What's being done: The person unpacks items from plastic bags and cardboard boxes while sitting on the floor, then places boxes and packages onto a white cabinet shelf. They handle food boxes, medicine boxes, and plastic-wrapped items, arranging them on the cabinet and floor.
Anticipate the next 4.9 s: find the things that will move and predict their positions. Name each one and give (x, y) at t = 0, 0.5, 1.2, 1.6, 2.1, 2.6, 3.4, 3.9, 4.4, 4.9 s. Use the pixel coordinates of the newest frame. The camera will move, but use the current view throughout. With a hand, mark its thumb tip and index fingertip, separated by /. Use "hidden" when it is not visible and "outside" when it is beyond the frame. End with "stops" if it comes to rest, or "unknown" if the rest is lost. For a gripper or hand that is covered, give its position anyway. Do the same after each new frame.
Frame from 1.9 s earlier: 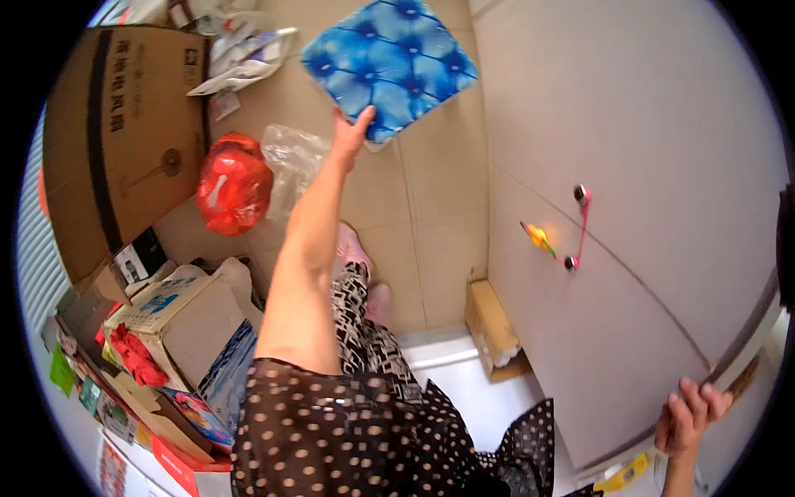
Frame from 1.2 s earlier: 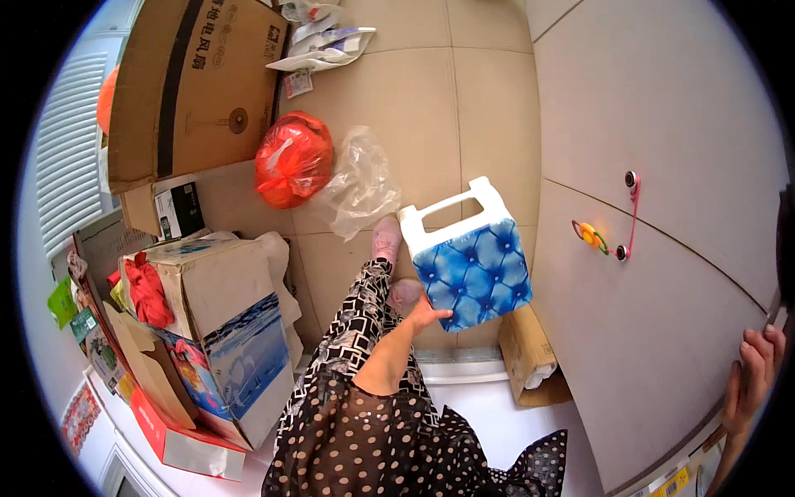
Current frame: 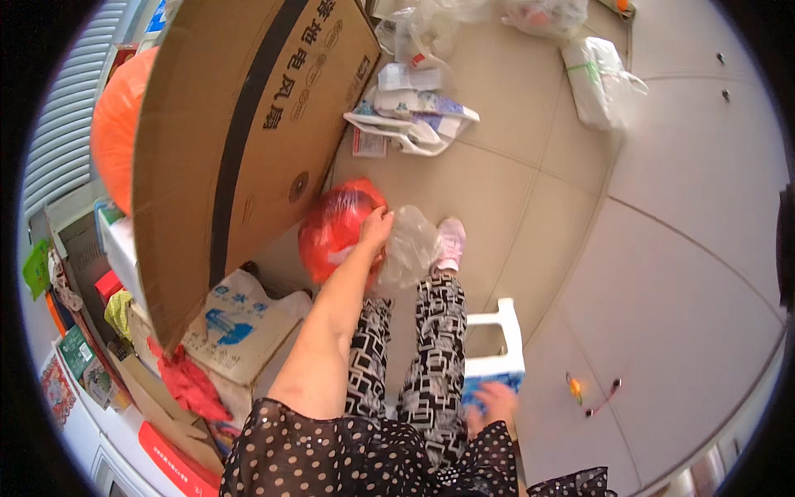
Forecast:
small printed paper packet: (369, 142) (369, 142) (404, 195) (391, 207) hidden hidden hidden hidden hidden hidden
left hand: (391, 213)/(383, 205) (400, 154)/(389, 140) (388, 194)/(389, 193) (368, 200)/(368, 194) (276, 250)/(280, 224) (498, 410)/(522, 400) (591, 490)/(607, 494) (587, 493)/outside (585, 486)/(586, 487) (594, 481)/(598, 476)
right hand: (474, 413)/(481, 400) (462, 372)/(460, 368) (456, 375)/(455, 362) (445, 367)/(445, 358) (439, 467)/(441, 463) outside outside outside outside outside

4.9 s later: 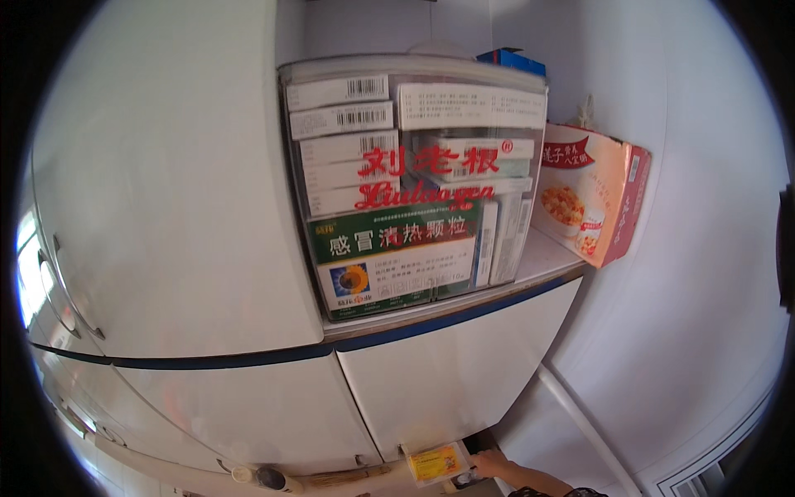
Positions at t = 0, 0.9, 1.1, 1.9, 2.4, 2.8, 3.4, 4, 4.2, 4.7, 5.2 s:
clear plastic case of medicine boxes: (412, 193) (400, 194) (411, 196) (408, 197) (386, 196) (390, 195) (398, 192) (415, 189) (423, 184) (406, 191) (402, 193)
left hand: outside/(376, 496) (272, 169)/(282, 77) (313, 119)/(313, 52) (300, 85)/(316, 42) (321, 285)/(294, 212) (367, 306)/(331, 246) (322, 92)/(303, 58) (264, 90)/(256, 33) (270, 196)/(206, 111) (294, 297)/(227, 240) (338, 317)/(261, 258)
right hand: (477, 470)/(473, 463) (507, 247)/(500, 226) (503, 253)/(500, 229) (516, 248)/(513, 230) (497, 255)/(492, 231) (502, 264)/(500, 241) (500, 264)/(499, 237) (512, 275)/(517, 247) (508, 281)/(519, 231) (498, 284)/(507, 230) (515, 279)/(511, 232)

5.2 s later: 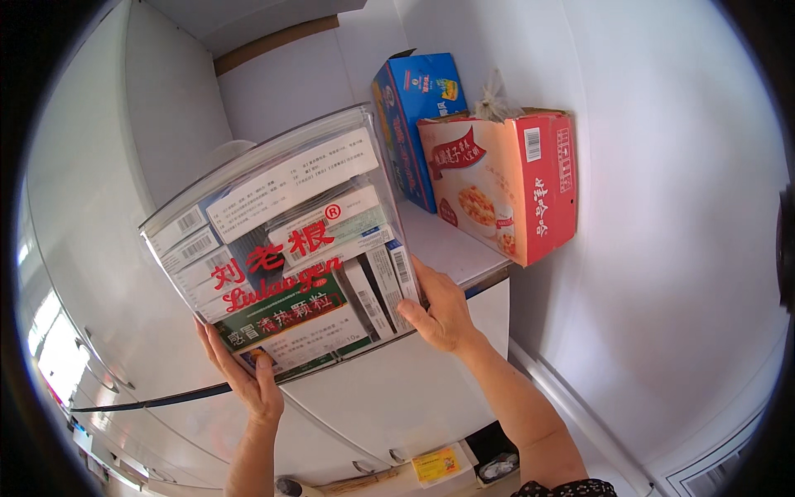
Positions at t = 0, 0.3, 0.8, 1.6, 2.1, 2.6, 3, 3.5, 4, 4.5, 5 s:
red and peach porridge carton: (501, 183) (501, 183) (501, 183) (504, 180) (504, 182) (502, 200) (571, 222) outside (218, 67) (244, 67) (192, 91)
left hand: (258, 354)/(202, 323) (256, 360)/(204, 321) (257, 355)/(220, 322) (473, 331)/(492, 287) (473, 326)/(495, 286) (472, 328)/(493, 288) (478, 323)/(486, 297) (489, 318)/(495, 294) (493, 322)/(499, 295) (485, 326)/(493, 298) (479, 335)/(490, 303)
right hand: (398, 304)/(409, 253) (398, 304)/(408, 254) (420, 293)/(430, 249) (527, 213)/(578, 170) (502, 141)/(542, 97) (553, 155)/(566, 121) (669, 155)/(676, 119) unknown

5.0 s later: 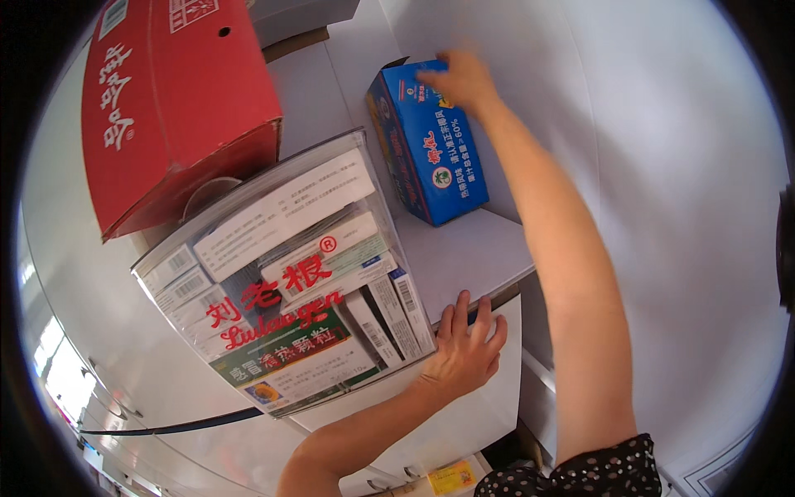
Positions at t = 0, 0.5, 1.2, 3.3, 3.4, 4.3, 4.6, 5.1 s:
red and peach porridge carton: (178, 112) (178, 112) (178, 112) (178, 112) (178, 112) (178, 112) (267, 36) (318, 37)
blue juice carton: (429, 140) (431, 141) (415, 148) (321, 169) (319, 171) (312, 139) stops
left hand: (492, 352)/(502, 320) (491, 354)/(492, 319) (468, 357)/(471, 326) (553, 337)/(556, 301) (552, 339)/(555, 302) (539, 349)/(545, 310) (542, 342)/(548, 304) (539, 334)/(547, 302)
right hand: (416, 70)/(437, 51) (367, 97)/(383, 71) (370, 84)/(384, 67) (391, 203)/(401, 190) (388, 207)/(395, 194) outside unknown

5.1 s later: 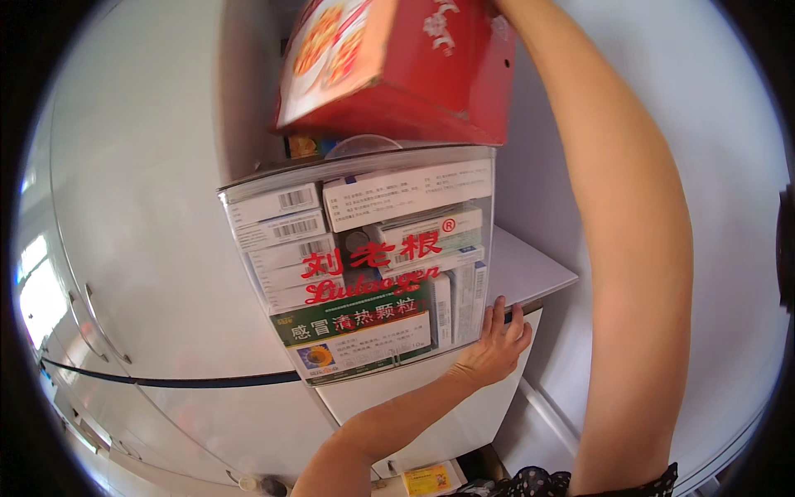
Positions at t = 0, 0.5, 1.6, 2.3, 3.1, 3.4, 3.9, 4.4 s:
clear plastic case of medicine boxes: (366, 261) (366, 261) (366, 261) (366, 261) (355, 263) (375, 259) (360, 235) (352, 246)
red and peach porridge carton: (397, 62) (561, 118) (491, 193) (497, 206) stops
left hand: (513, 350)/(525, 324) (506, 354)/(520, 325) (507, 360)/(521, 331) (501, 361)/(516, 330) (313, 373)/(262, 337) (332, 374)/(281, 342) (317, 339)/(305, 310) (346, 360)/(335, 327)
right hand: outside outside/(618, 17) (475, 185)/(478, 158) (486, 213)/(487, 200) (473, 254)/(451, 268) (480, 295)/(464, 285) (443, 278)/(443, 271) (424, 286)/(434, 275)

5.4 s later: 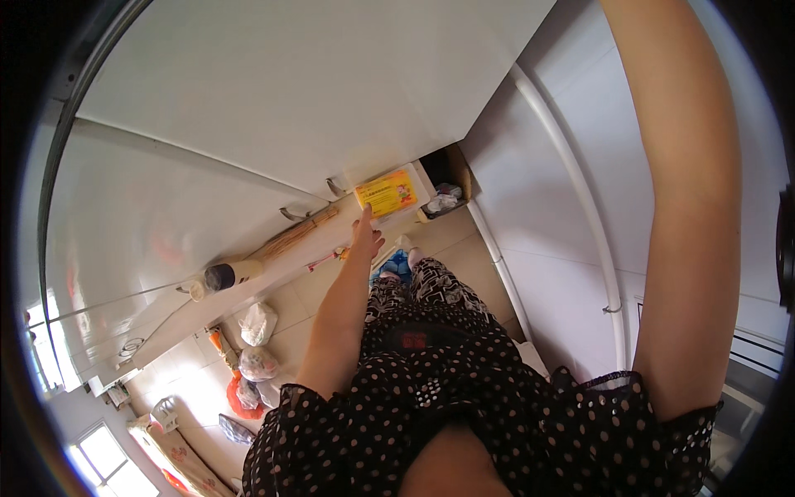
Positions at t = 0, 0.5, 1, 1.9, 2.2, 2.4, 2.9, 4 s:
yellow medicine box: (386, 194) (379, 207) (376, 244) (394, 153) outside (613, 6) (663, 12) (394, 283)
flat white medicine box: (417, 189) (408, 215) (444, 233) (374, 240) (374, 188) (378, 191) (338, 200) (297, 197)
left hand: (368, 206)/(360, 219) (360, 211)/(367, 213) (329, 258)/(348, 214) (296, 219)/(314, 175) (301, 218)/(305, 176) (307, 222)/(305, 178) (303, 252)/(273, 216) (293, 248)/(285, 207)

